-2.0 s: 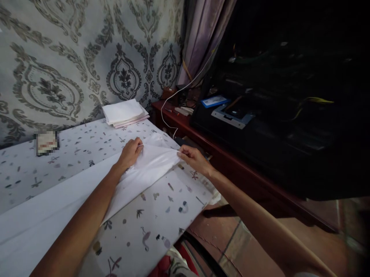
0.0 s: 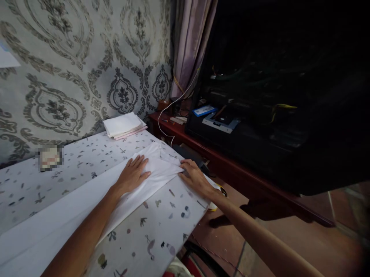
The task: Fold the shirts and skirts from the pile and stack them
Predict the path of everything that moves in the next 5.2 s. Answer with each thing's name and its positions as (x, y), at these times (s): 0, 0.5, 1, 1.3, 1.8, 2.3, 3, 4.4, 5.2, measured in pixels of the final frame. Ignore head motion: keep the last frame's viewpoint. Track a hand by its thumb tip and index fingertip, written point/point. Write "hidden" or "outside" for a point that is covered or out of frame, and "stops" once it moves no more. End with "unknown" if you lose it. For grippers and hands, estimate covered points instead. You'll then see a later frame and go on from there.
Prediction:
white garment: (104, 194) (115, 203) (109, 198) (87, 204) (111, 198) (114, 198) (113, 194) (106, 202) (114, 198)
left hand: (150, 172)/(148, 160) (145, 162)/(147, 156) (125, 156)/(131, 151) (142, 177)/(142, 164) (99, 191)/(104, 180) (13, 220)/(25, 213) outside/(43, 265) (37, 245)/(44, 237) (6, 242)/(5, 238)
right hand: (180, 173)/(178, 170) (180, 167)/(175, 164) (184, 170)/(176, 163) (169, 173)/(161, 164) (148, 174)/(144, 168) (138, 192)/(132, 177) (58, 235)/(56, 235) (141, 149)/(141, 145) (139, 154)/(139, 149)

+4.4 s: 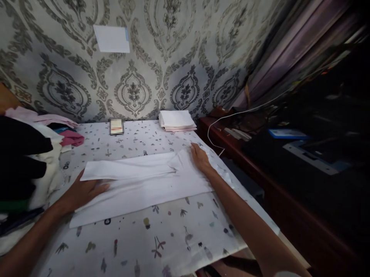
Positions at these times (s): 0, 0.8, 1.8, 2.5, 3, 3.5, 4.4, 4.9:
white garment: (151, 180) (157, 179) (167, 178) (164, 180) (164, 181) (162, 181) (157, 181) (157, 180)
left hand: (108, 185)/(108, 182) (93, 173)/(91, 170) (107, 196)/(101, 199) (84, 188)/(85, 184) (90, 203)/(90, 195) unknown
right hand: (192, 147)/(190, 144) (186, 152)/(186, 147) (134, 185)/(131, 184) (122, 178)/(117, 175) (144, 172)/(141, 165) (128, 231)/(131, 225) (203, 186)/(196, 175) (234, 187)/(227, 184)

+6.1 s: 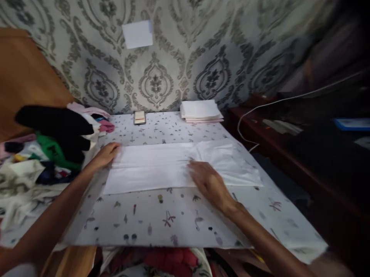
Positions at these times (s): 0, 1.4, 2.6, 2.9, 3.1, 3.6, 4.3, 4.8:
white garment: (179, 165) (195, 165) (195, 164) (200, 166) stops
left hand: (119, 149)/(121, 147) (180, 143)/(176, 142) (182, 143)/(180, 143) (172, 141)/(174, 138) (175, 163)/(174, 151) (156, 143)/(155, 144) (150, 138)/(149, 140) (161, 191)/(157, 186)
right hand: (192, 173)/(186, 167) (190, 182)/(185, 175) (196, 178)/(189, 169) (183, 157)/(176, 151) (171, 149)/(171, 143) (168, 149)/(169, 141) (166, 152)/(169, 143) (159, 155)/(158, 148)

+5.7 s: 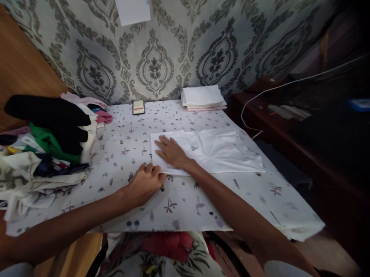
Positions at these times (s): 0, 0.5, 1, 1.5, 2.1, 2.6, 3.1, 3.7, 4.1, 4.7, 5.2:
white garment: (203, 152) (203, 152) (203, 153) (203, 153) (200, 155) (200, 154) (199, 155) (197, 155) (201, 153) (187, 153) (200, 156)
left hand: (150, 182)/(158, 179) (147, 179)/(156, 177) (146, 182)/(156, 179) (147, 183)/(156, 180) (148, 160)/(151, 162) (160, 171)/(160, 173) (152, 181)/(156, 181) (151, 152)/(150, 146) (155, 136)/(151, 134) (146, 135)/(144, 133) unknown
right hand: (156, 151)/(155, 142) (156, 151)/(155, 142) (156, 151)/(156, 141) (156, 152)/(155, 141) (161, 165)/(159, 167) (172, 180)/(166, 173) (172, 186)/(164, 180) (165, 190)/(160, 189) (163, 177)/(161, 178) (153, 176)/(149, 174) (166, 173)/(160, 174)

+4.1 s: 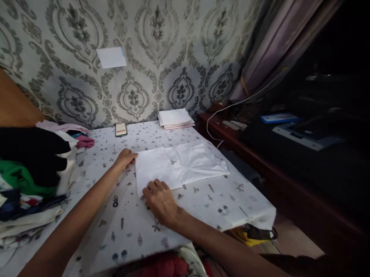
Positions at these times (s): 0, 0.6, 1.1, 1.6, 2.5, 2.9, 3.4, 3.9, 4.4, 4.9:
white garment: (179, 165) (169, 166) (181, 168) (193, 168) (186, 163) (186, 168) (184, 168) (184, 167) (182, 166) (187, 169)
left hand: (138, 155)/(134, 153) (129, 154)/(127, 153) unknown
right hand: (148, 194)/(146, 195) (137, 194)/(134, 192) (148, 187)/(143, 188) (214, 171)/(215, 178) (182, 147)/(179, 144) (178, 149)/(177, 143) (178, 150)/(177, 145) (177, 156)/(174, 149) (173, 161)/(172, 153) (180, 153)/(175, 146)

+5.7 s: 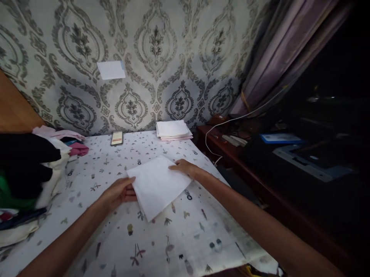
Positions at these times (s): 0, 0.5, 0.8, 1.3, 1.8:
white garment: (158, 185) (172, 134) (172, 129) (173, 127) (175, 127)
left hand: (140, 179)/(140, 180) (158, 136)/(156, 126) (163, 129)/(161, 125) (160, 143)/(158, 135) (109, 165)/(105, 160)
right hand: (169, 170)/(173, 169) (185, 132)/(182, 129) (185, 126)/(185, 122) (168, 132)/(168, 125) (162, 138)/(161, 137)

